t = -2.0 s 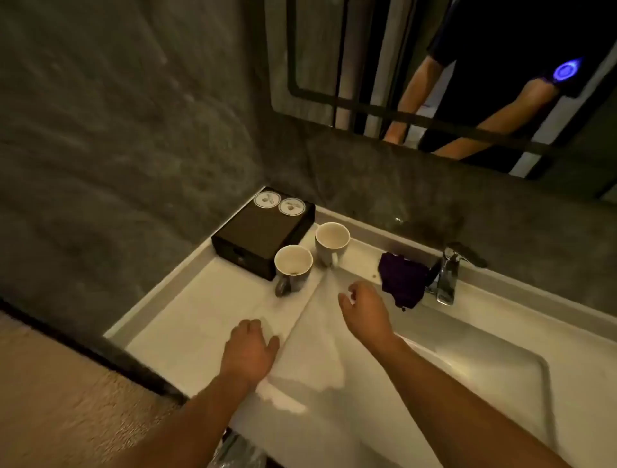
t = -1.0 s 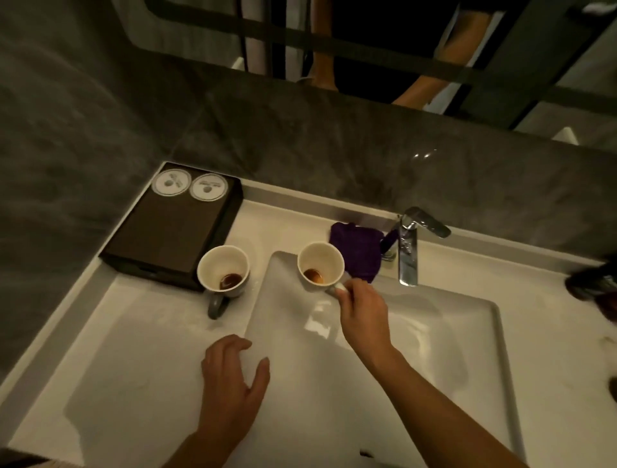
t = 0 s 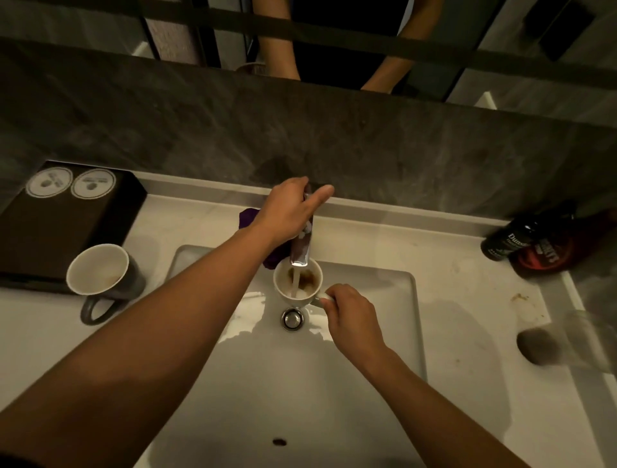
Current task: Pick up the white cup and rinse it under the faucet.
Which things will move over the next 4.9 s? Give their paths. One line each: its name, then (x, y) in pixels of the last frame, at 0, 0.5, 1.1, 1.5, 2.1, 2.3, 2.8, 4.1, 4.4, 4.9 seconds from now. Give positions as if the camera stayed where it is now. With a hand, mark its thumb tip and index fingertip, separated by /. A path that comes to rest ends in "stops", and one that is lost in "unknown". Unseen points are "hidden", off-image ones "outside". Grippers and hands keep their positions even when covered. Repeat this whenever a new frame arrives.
white cup: (298, 282) (296, 290) (295, 292) (295, 291) (304, 305) (302, 305) (301, 299) (303, 296) (308, 297) (302, 301)
left hand: (330, 187)/(312, 203) (301, 318)/(288, 271) (304, 318)/(287, 274) (312, 317)/(293, 270) (302, 284)/(298, 292) (294, 285)/(293, 279) (295, 275)/(295, 270) (289, 269)/(298, 276) (305, 273)/(301, 263) (298, 272)/(303, 268)
right hand: (323, 297)/(328, 303) (324, 303)/(328, 309) (328, 302)/(329, 307) (329, 301)/(326, 299) (325, 286)/(313, 295) (325, 284)/(313, 303) (323, 278)/(316, 304) (324, 278)/(316, 294) (327, 284)/(316, 300) (325, 279)/(316, 301)

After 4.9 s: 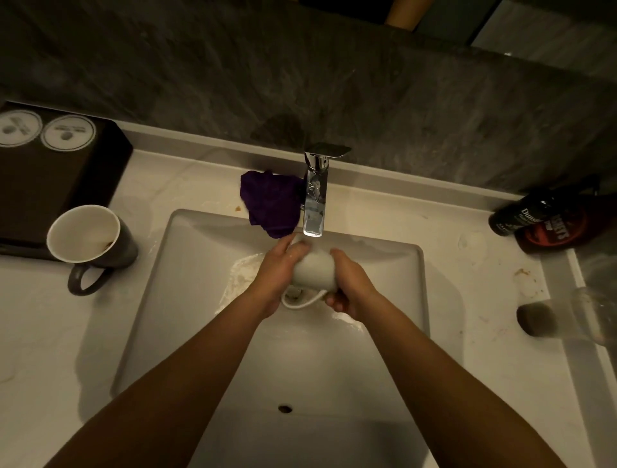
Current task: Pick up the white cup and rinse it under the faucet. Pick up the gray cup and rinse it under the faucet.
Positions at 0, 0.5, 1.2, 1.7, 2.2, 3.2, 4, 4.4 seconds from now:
white cup: (313, 273) (312, 273) (311, 282) (296, 299) (275, 310) (171, 188) (159, 177) (159, 177)
left hand: (308, 242)/(311, 238) (302, 235)/(306, 247) (304, 240)/(307, 258) (292, 255)/(294, 279) (272, 279)/(274, 286) (101, 310)/(58, 297) (82, 291)/(41, 272) (78, 293)/(39, 274)
right hand: (335, 250)/(324, 273) (327, 263)/(314, 275) (340, 251)/(328, 262) (325, 285)/(322, 298) (311, 295)/(310, 304) (206, 207)/(208, 211) (66, 284)/(105, 272) (103, 278)/(107, 276)

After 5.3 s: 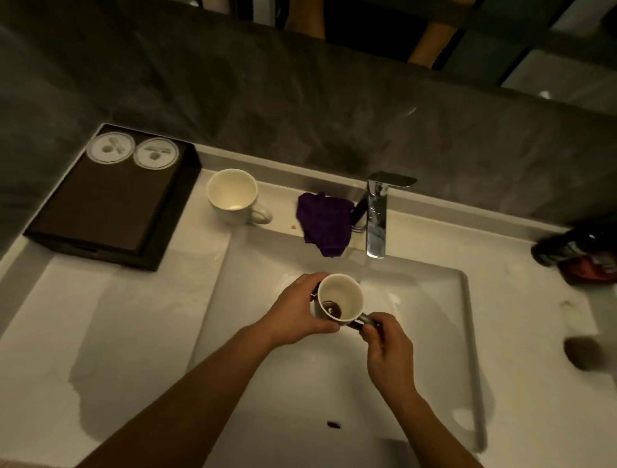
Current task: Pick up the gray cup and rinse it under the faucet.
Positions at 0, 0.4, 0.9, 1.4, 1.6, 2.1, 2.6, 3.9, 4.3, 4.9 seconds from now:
gray cup with white interior: (338, 299) (354, 297) (356, 292) (356, 296) (366, 297) (361, 294) (361, 292) (372, 294) stops
left hand: (341, 327)/(336, 277) (359, 323)/(351, 278) (363, 321)/(349, 277) (373, 303)/(344, 280) (374, 280)/(354, 278) (358, 262)/(359, 275) (362, 260)/(362, 274) (375, 265)/(364, 254) (372, 268)/(378, 278) (366, 258)/(372, 258)
right hand: (367, 326)/(365, 321) (384, 319)/(381, 317) (391, 310)/(388, 311) (388, 283)/(383, 275) (386, 286)/(371, 287) (387, 272)/(380, 283) (388, 267)/(380, 283) (390, 280)/(377, 294) (394, 269)/(383, 285) (382, 293)/(365, 302)

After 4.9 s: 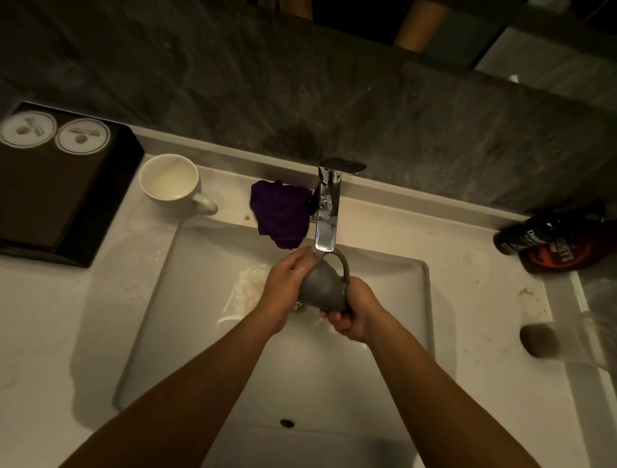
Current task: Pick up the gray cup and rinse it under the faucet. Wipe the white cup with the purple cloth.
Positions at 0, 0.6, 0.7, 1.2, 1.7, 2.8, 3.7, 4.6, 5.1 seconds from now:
white cup: (172, 183) (172, 183) (172, 183) (172, 183) (172, 183) (172, 183) (172, 183) (177, 183) (193, 170)
gray cup with white interior: (323, 285) (316, 299) (310, 305) (268, 313) (205, 259) (123, 235) stops
purple cloth: (281, 212) (281, 212) (281, 212) (281, 212) (281, 212) (281, 212) (281, 212) (279, 198) (258, 203)
left hand: (316, 250)/(323, 250) (324, 259)/(316, 272) (326, 267)/(315, 279) (285, 286)/(270, 276) (135, 298)/(124, 285) (112, 299)/(53, 282) (100, 298)/(57, 287) (191, 212)/(165, 170) (205, 191)/(184, 134)
right hand: (337, 286)/(319, 296) (346, 265)/(338, 278) (342, 275)/(336, 291) (308, 297)/(307, 306) (246, 277)/(247, 274) (221, 233)/(234, 208) (308, 224)/(323, 185) (257, 226)/(267, 196) (266, 183)/(263, 163)

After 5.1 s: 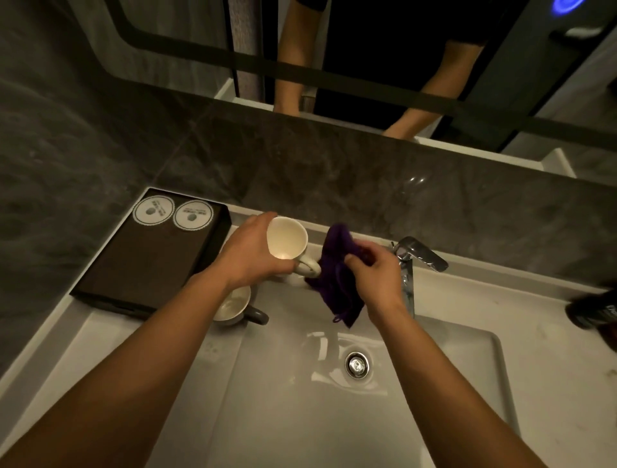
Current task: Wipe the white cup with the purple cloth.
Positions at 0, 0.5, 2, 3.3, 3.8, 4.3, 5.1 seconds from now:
white cup: (286, 245) (327, 291) (380, 364) (377, 369) (362, 331) (370, 339) (372, 337)
purple cloth: (338, 274) (347, 258) (425, 340) (403, 344) (413, 340) (412, 352) (400, 345)
left hand: (298, 265)/(281, 215) (343, 282)/(332, 250) (411, 355)/(389, 340) (413, 327)/(398, 329) (354, 315)/(364, 312) (359, 303)/(359, 311) (371, 299)/(366, 296)
right hand: (350, 258)/(347, 240) (374, 267)/(348, 254) (450, 354)/(423, 333) (428, 367)/(395, 355) (436, 360)/(406, 333) (430, 348)/(394, 349) (422, 317)/(395, 317)

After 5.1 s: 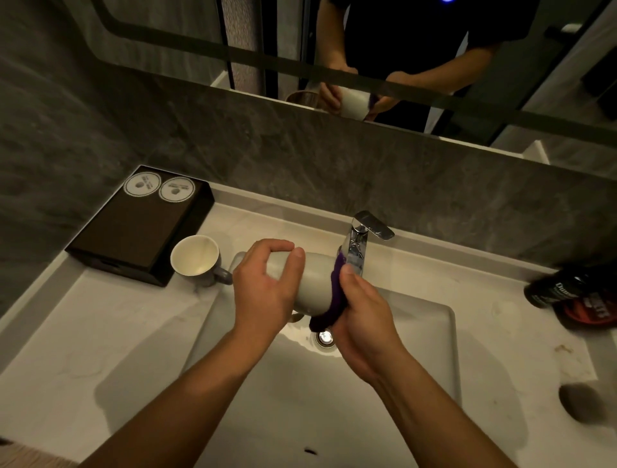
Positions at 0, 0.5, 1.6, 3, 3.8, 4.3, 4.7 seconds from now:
purple cloth: (334, 294) (330, 302) (338, 292) (327, 278) (330, 282) (319, 290) (345, 295)
left hand: (301, 248)/(295, 244) (292, 255)/(288, 250) (271, 253)/(289, 257) (279, 244)/(287, 252) (259, 253)/(279, 254) (277, 254)/(282, 265) (297, 286)/(289, 265)
right hand: (345, 266)/(323, 266) (340, 270)/(319, 270) (342, 272)/(321, 285) (332, 278)/(312, 285) (333, 272)/(308, 288) (317, 298)/(301, 300) (343, 254)/(322, 267)

